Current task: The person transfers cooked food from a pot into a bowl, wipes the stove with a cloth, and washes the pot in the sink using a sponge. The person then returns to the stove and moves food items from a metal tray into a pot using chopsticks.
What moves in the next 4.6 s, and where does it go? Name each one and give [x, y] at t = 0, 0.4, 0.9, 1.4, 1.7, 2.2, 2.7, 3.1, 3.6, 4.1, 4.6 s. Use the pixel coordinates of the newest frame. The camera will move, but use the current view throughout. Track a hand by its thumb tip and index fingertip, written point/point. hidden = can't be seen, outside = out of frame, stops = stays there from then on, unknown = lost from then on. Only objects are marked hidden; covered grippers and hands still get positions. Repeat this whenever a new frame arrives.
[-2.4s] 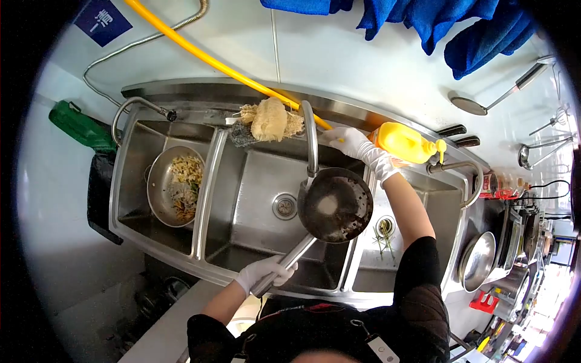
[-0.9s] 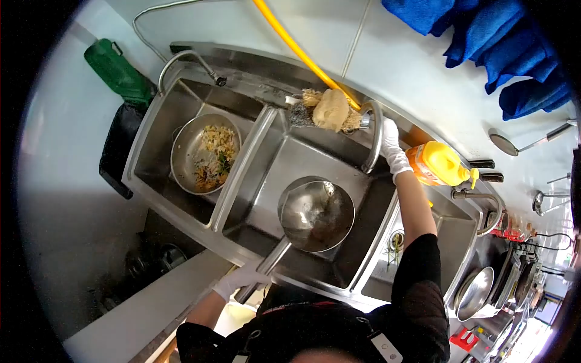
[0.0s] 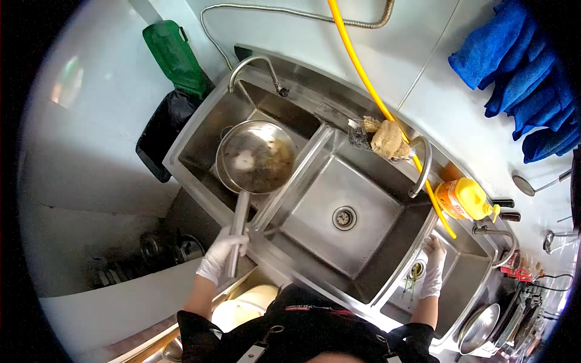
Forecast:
long-handled steel saucepan: [256, 158] [221, 142] [228, 135] [288, 168] [344, 194] [369, 205] [373, 190] [364, 214] [379, 216] [369, 221] [358, 211]
left hand: [247, 238]/[247, 231] [221, 195]/[214, 191] [211, 194]/[204, 187] [276, 261]/[273, 252] [313, 269]/[312, 261] [336, 268]/[333, 260] [344, 254]/[341, 247] [321, 267]/[320, 262] [333, 264]/[337, 262] [328, 269]/[329, 267] [317, 267]/[315, 261]
right hand: [436, 238]/[430, 235] [432, 240]/[426, 238] [426, 229]/[422, 227] [416, 155]/[415, 156] [413, 149]/[411, 152] [410, 162]/[410, 163] [422, 198]/[418, 195] [425, 223]/[420, 221] [440, 245]/[435, 242] [421, 235]/[415, 231] [418, 244]/[413, 241]

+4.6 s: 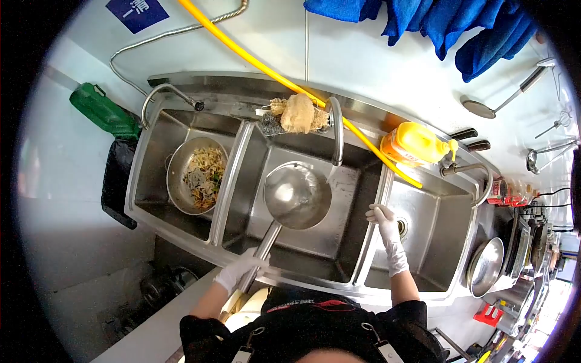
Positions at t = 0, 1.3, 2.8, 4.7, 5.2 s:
long-handled steel saucepan: [297, 196] [264, 182] [270, 193] [328, 198] [329, 199]
beige loofah sponge: [298, 113] [298, 113] [296, 185] [312, 188] [302, 198]
left hand: [273, 265]/[272, 258] [253, 262]/[252, 256] [275, 276]/[271, 270] [305, 268]/[301, 260] [300, 272]/[296, 265]
right hand: [376, 208]/[370, 206] [373, 221]/[366, 221] [306, 209]/[299, 192] [311, 186]/[313, 180] [300, 203]/[298, 199]

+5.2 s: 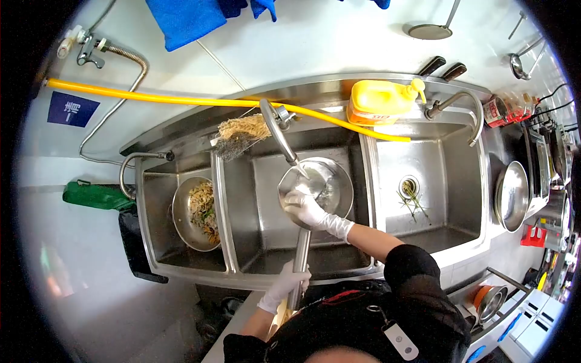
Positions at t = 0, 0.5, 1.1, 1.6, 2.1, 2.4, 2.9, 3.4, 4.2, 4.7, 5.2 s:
long-handled steel saucepan: [315, 193] [303, 194] [305, 194] [313, 197] [299, 203] [300, 205] [309, 198] [293, 189] [260, 207] [283, 197] [306, 194]
beige loofah sponge: [290, 201] [319, 194] [323, 190] [291, 179] [327, 202] [323, 180] [288, 191] [329, 195] [303, 174] [308, 120] [306, 113]
left hand: [311, 274]/[306, 268] [305, 271]/[302, 266] [307, 271]/[304, 266] [316, 272]/[312, 266] [303, 276]/[297, 271] [298, 274]/[295, 271] [307, 275]/[304, 270] [290, 257]/[294, 254] [275, 276]/[262, 272] [287, 272]/[286, 266] [297, 271]/[301, 263]
right hand: [287, 208]/[284, 205] [314, 200]/[314, 194] [315, 197]/[317, 195] [291, 175]/[290, 174] [329, 215]/[327, 212] [319, 196]/[318, 192] [289, 198]/[289, 197] [331, 194]/[327, 182] [298, 167]/[293, 172] [302, 122]/[305, 118] [298, 118]/[298, 114]

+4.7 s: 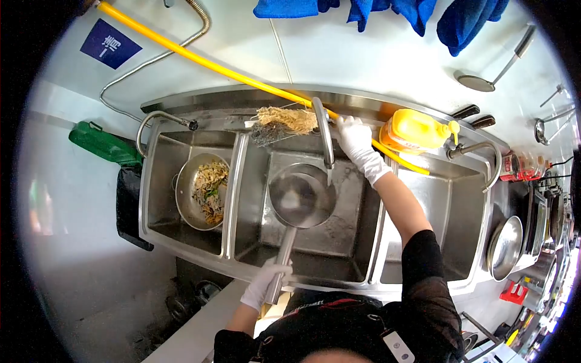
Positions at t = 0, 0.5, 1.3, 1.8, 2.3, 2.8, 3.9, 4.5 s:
long-handled steel saucepan: [301, 196] [324, 199] [311, 187] [278, 205] [257, 221] [255, 226] [415, 240] [436, 240]
beige loofah sponge: [343, 130] [343, 123] [384, 165] [342, 227] [280, 171] [280, 118] stops
metal faucet handle: [337, 124] [335, 119] hidden hidden hidden hidden [375, 192] hidden
left hand: [287, 270]/[287, 264] [298, 271]/[302, 264] [291, 266]/[294, 256] [266, 281]/[258, 272] [250, 295]/[238, 289] [243, 298]/[232, 291] [326, 286]/[327, 274] [369, 292]/[374, 280]
right hand: [339, 130]/[343, 127] [336, 126]/[337, 121] [376, 151]/[374, 155] [335, 222]/[332, 218] [271, 190]/[265, 170] [292, 200]/[295, 174] [461, 311]/[470, 306] [467, 290]/[473, 284]

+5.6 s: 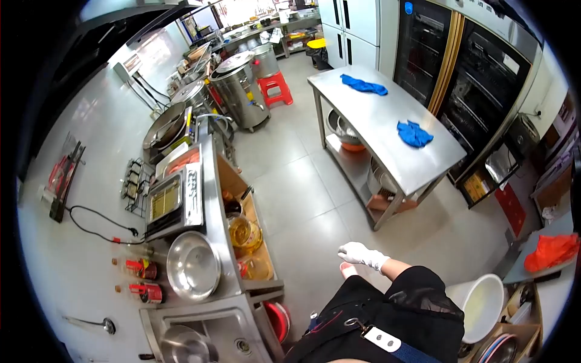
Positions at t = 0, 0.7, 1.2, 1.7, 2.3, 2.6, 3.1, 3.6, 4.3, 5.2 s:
long-handled steel saucepan: [187, 347] [259, 125] [299, 71] [284, 63] [276, 50] [283, 51] [301, 46] [301, 41] [287, 29] [245, 36]
blue cloth: [414, 134] [409, 127] [307, 67] [285, 35] [272, 59] [285, 51] [315, 33] hidden hidden hidden
left hand: outside/[244, 362] [257, 145]/[267, 144] [283, 76]/[288, 76] [271, 59]/[274, 60] [252, 50]/[256, 52] [257, 49]/[260, 50] [277, 43]/[279, 45] [284, 40]/[284, 41] [282, 30]/[282, 32] [255, 30]/[255, 31]
right hand: [339, 255]/[340, 253] [402, 125]/[405, 124] [293, 71]/[294, 62] [286, 30]/[282, 33] [272, 51]/[270, 51] [282, 44]/[283, 43] [312, 30]/[314, 30] [340, 48]/[341, 49] [324, 50]/[325, 51] [282, 43]/[283, 44]

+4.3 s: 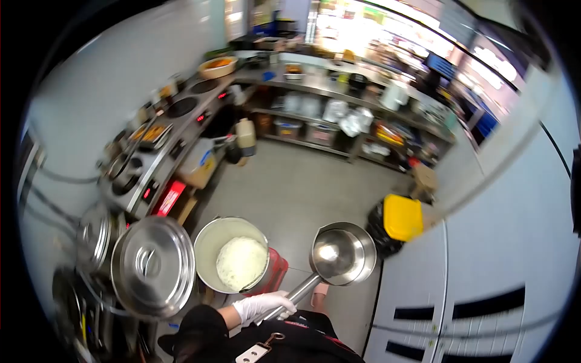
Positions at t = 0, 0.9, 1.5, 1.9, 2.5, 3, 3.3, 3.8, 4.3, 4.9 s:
long-handled steel saucepan: [343, 254] [253, 134] [203, 103] [181, 104] stops
pair of long dark wooden chopsticks: hidden hidden [216, 65] [216, 65] [216, 65] [214, 64] [217, 61] [193, 74] [191, 71] [190, 81]
left hand: [294, 310]/[293, 308] [265, 157]/[264, 157] [221, 106]/[220, 108] [198, 97]/[198, 98] [180, 105]/[180, 108] [181, 92]/[180, 92] [185, 84]/[185, 85] [198, 71]/[198, 74] [191, 71]/[193, 69] [166, 135]/[167, 135]
right hand: [365, 340]/[364, 343] [335, 190]/[338, 192] [301, 140]/[303, 143] [279, 114]/[280, 115] [235, 81]/[234, 84] [224, 66]/[223, 69] [230, 68]/[228, 70] [219, 73]/[218, 76] [209, 61]/[200, 69] [200, 73]/[196, 78]

